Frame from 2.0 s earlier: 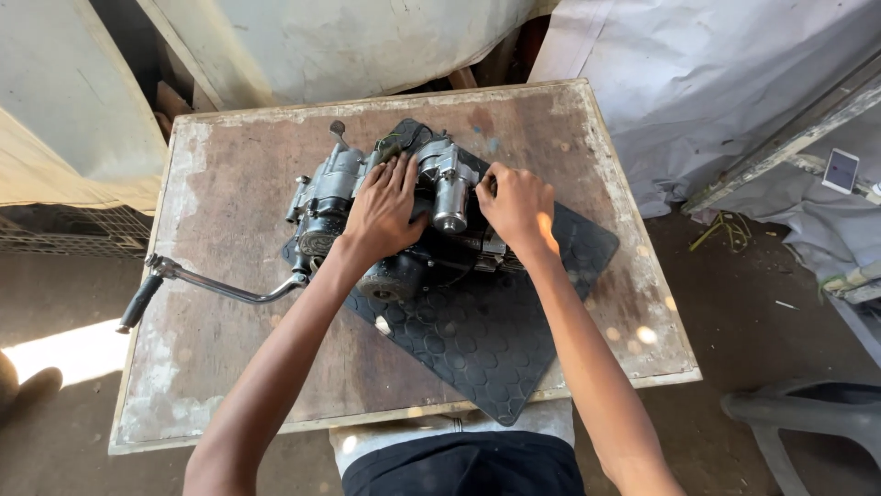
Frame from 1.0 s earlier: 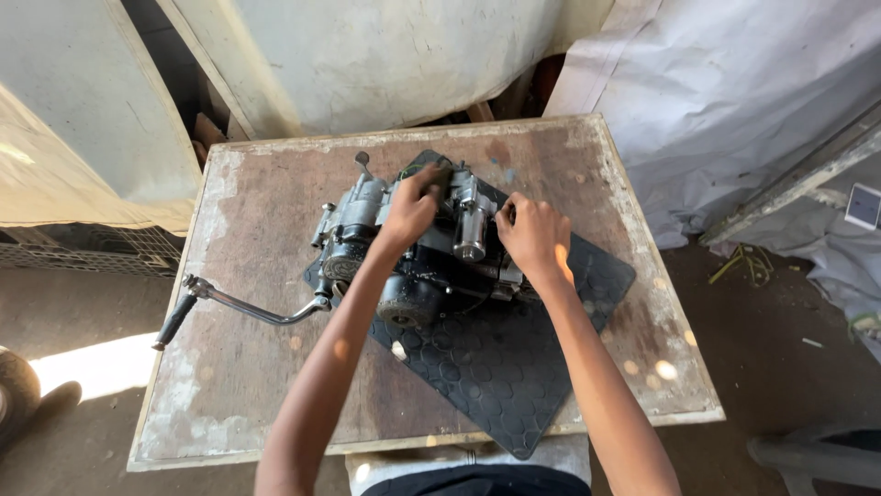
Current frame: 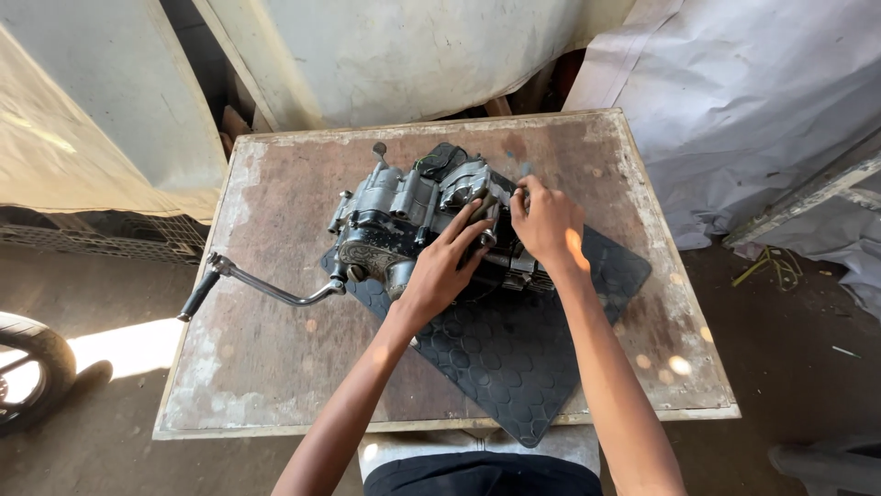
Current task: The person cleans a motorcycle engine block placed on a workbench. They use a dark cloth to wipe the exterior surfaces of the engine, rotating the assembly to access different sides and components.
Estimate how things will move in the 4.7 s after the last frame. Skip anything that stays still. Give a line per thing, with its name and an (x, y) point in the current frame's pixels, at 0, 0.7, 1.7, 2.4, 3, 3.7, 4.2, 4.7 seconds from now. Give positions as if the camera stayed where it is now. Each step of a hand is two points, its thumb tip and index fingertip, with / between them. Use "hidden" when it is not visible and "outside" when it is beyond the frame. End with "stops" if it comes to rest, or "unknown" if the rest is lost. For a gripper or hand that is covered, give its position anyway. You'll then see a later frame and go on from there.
dark olive cloth: (476, 225) (458, 207) (479, 194) (488, 194) (480, 218) (480, 216) (483, 174) (471, 196)
left hand: (481, 252)/(491, 221) (478, 207)/(483, 194) (475, 173)/(472, 160) (436, 142)/(430, 134) (456, 223)/(455, 188) (439, 182)/(435, 161) (392, 180)/(386, 178) (390, 181)/(384, 178)
right hand: (520, 194)/(522, 188) (512, 193)/(518, 202) (521, 196)/(515, 197) (517, 198)/(535, 176) (512, 219)/(509, 196) (517, 180)/(520, 163) (464, 163)/(483, 156) (448, 192)/(480, 162)

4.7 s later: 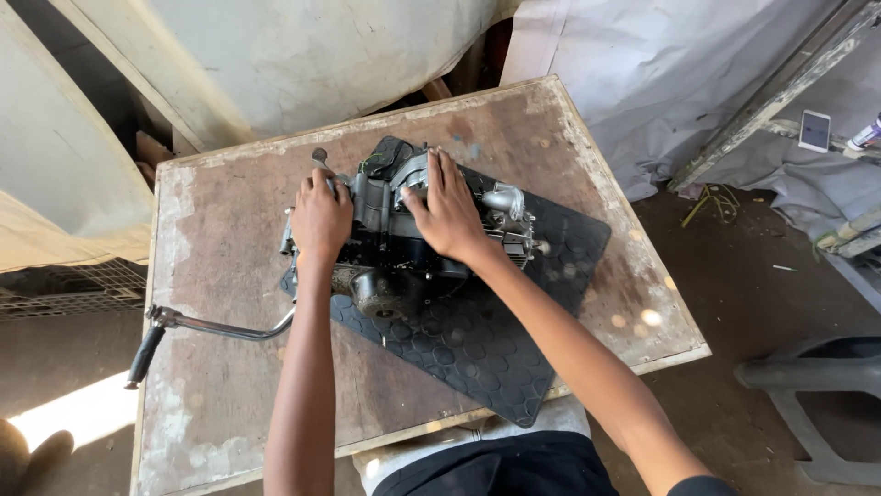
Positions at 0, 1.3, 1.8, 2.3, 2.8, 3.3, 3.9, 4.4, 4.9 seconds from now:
dark olive cloth: (427, 189) (417, 168) (429, 206) (432, 193) (481, 188) (490, 204) (483, 204) (476, 179) (524, 183)
left hand: (339, 186)/(333, 183) (335, 191)/(328, 186) (333, 189)/(329, 183) (333, 189)/(328, 181) (334, 190)/(329, 179) (331, 190)/(329, 180) (319, 182)/(325, 179) (317, 195)/(322, 186) (306, 199)/(310, 190)
right hand: (401, 189)/(430, 151) (390, 178)/(413, 141) (412, 222)/(434, 178) (413, 216)/(426, 165) (465, 199)/(484, 184) (477, 192)/(500, 199) (474, 192)/(497, 207) (464, 179)/(484, 195) (531, 129)/(525, 142)

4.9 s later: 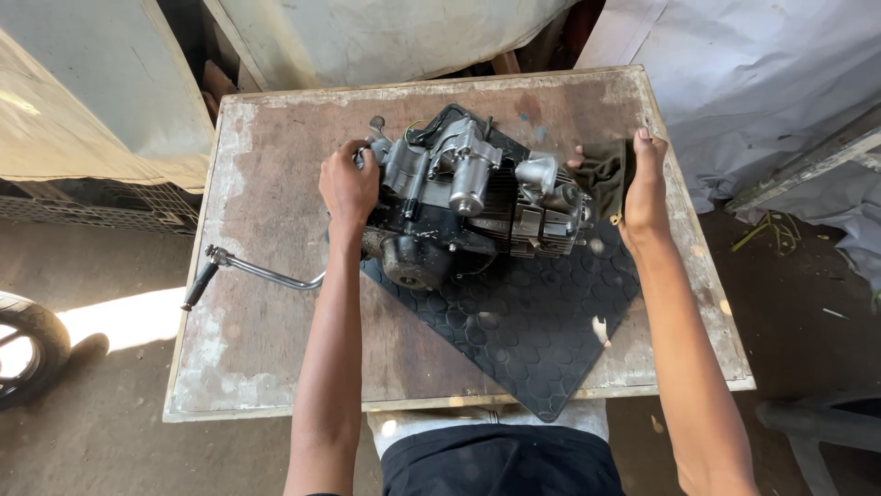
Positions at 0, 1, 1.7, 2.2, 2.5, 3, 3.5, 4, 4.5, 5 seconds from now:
dark olive cloth: (603, 175) (568, 163) (552, 179) (551, 172) (565, 169) (557, 180) (564, 187) (567, 186) (563, 187) (558, 166)
right hand: (628, 118)/(611, 131) (550, 191)/(550, 181) (528, 197)/(545, 180) (522, 189)/(541, 178) (525, 191)/(544, 177) (523, 201)/(543, 179) (548, 188)/(541, 179) (549, 187)/(545, 169) (550, 194)/(548, 174) (537, 168)/(538, 146)

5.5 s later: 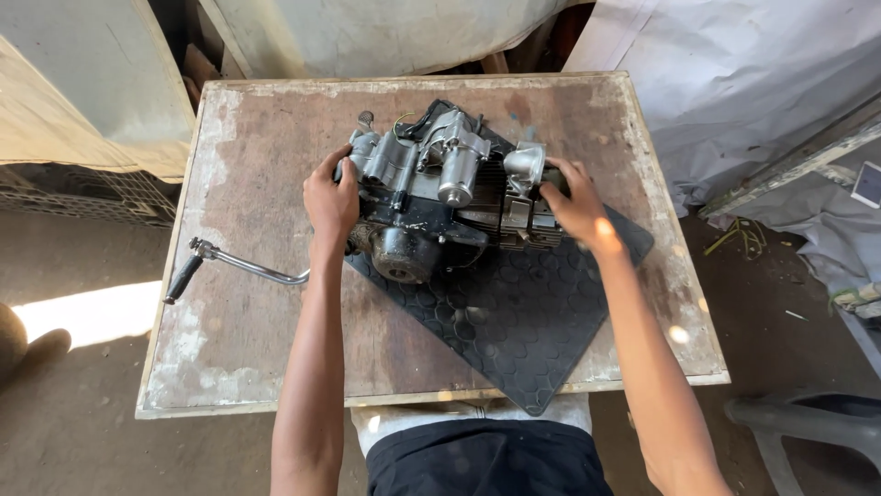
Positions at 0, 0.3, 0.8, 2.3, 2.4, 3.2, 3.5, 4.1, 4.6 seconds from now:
dark olive cloth: (553, 179) (540, 176) (561, 182) (578, 204) (584, 196) (579, 183) (575, 173) (576, 189) (580, 213)
left hand: (346, 163)/(350, 146) (341, 166)/(346, 146) (358, 165)/(355, 156) (377, 145)/(375, 136) (376, 145)/(376, 137) (378, 147)/(380, 136) (376, 149)/(381, 141) stops
right hand: (538, 187)/(540, 160) (530, 160)/(526, 158) (564, 168)/(564, 167) (577, 205)/(578, 200) (586, 183)/(587, 179) (574, 177)/(577, 170) (569, 170)/(570, 164) (572, 184)/(574, 180) (573, 204)/(577, 200)

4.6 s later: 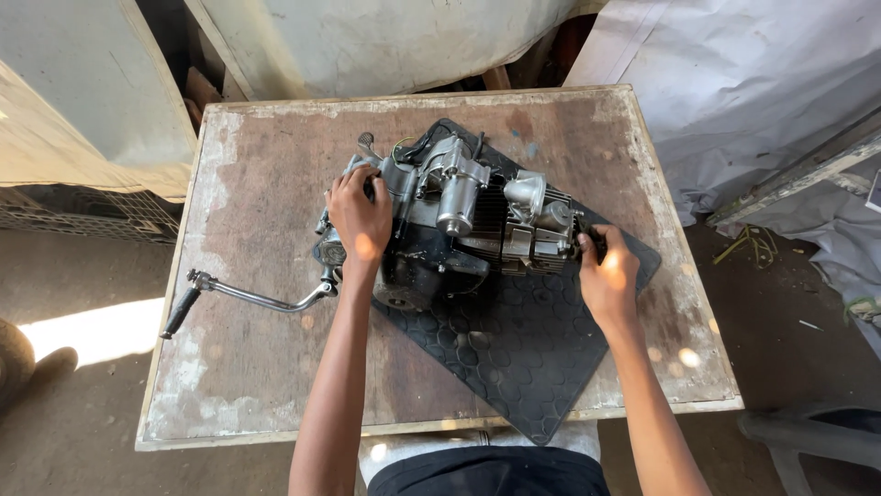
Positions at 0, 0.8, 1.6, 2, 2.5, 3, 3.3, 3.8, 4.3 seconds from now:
dark olive cloth: (593, 244) (589, 203) (550, 188) (554, 189) (533, 159) (553, 169) (575, 173) (613, 189) (598, 226)
right hand: (586, 234)/(590, 229) (602, 174)/(606, 170) (535, 177)/(534, 204) (529, 198)/(560, 227) (531, 169)/(546, 140) (543, 177)/(553, 181) (567, 167)/(580, 185) (663, 136)/(631, 171) (600, 199)/(604, 182)

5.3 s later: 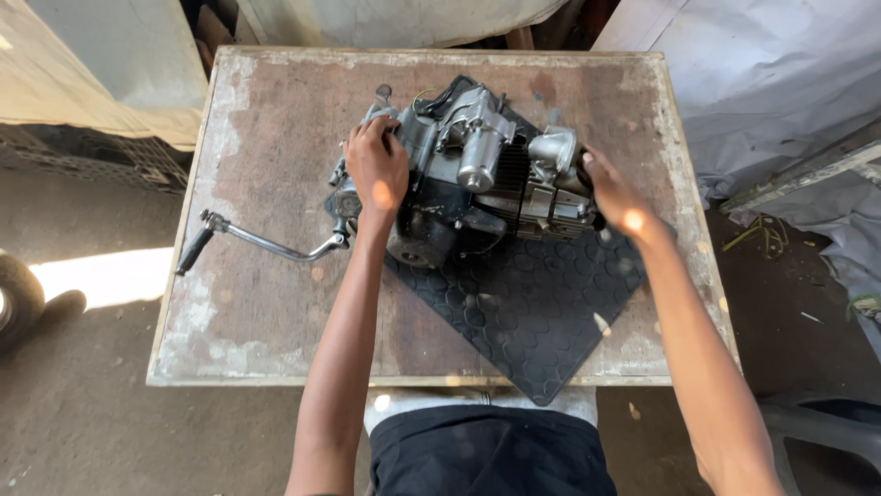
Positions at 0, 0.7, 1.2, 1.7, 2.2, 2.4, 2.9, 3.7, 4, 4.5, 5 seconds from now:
dark olive cloth: (588, 175) (606, 177) (585, 173) (596, 221) (602, 184) (591, 155) (610, 175) (594, 238) (613, 163) (586, 156) (573, 164)
left hand: (388, 136)/(400, 128) (392, 136)/(399, 130) (412, 144)/(406, 125) (414, 144)/(404, 125) (414, 151)/(404, 126) (412, 151)/(406, 128) (412, 143)/(408, 126) stops
right hand: (583, 156)/(578, 145) (614, 159)/(603, 164) (561, 145)/(539, 154) (600, 160)/(586, 168) (554, 130)/(550, 152) (568, 152)/(542, 151) (625, 166)/(615, 172) (598, 177)/(576, 186) (612, 133)/(614, 123) (565, 155)/(562, 178) (566, 142)/(556, 152)

